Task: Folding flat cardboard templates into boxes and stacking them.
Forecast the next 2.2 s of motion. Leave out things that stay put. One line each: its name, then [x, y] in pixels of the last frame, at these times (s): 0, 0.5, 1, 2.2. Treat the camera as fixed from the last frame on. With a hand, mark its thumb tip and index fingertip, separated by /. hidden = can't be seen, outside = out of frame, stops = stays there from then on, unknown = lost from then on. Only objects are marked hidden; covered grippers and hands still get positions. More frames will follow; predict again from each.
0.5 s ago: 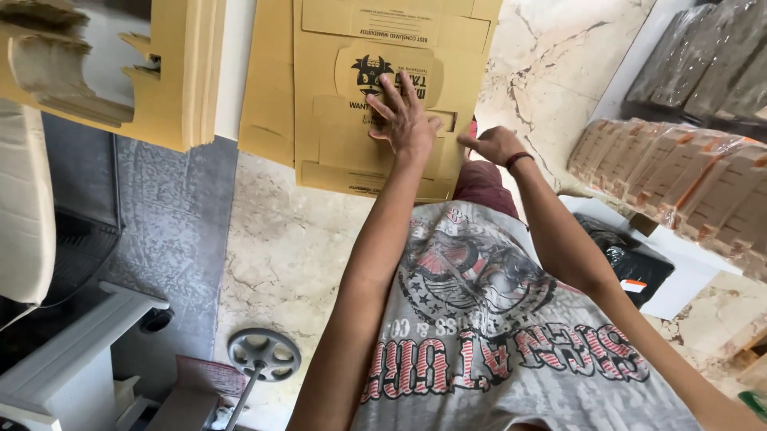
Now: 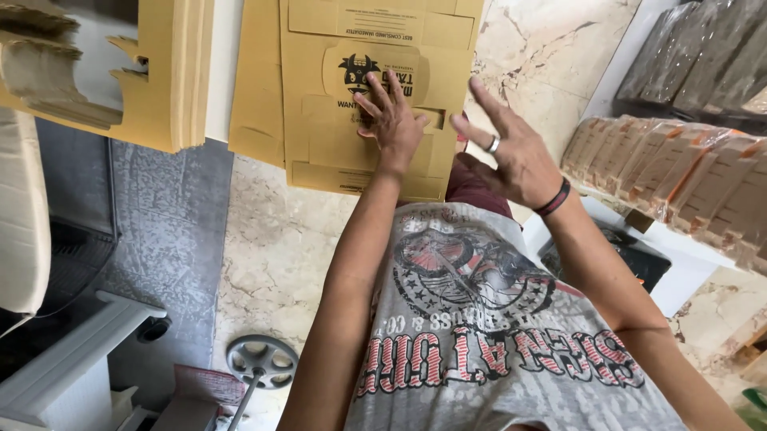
left hand: [424, 115]/[386, 69] [425, 115]/[387, 67] [428, 78]/[363, 54] outside
right hand: [464, 149]/[458, 115] [479, 115]/[501, 143] [451, 76]/[443, 90] [423, 129]/[431, 132]

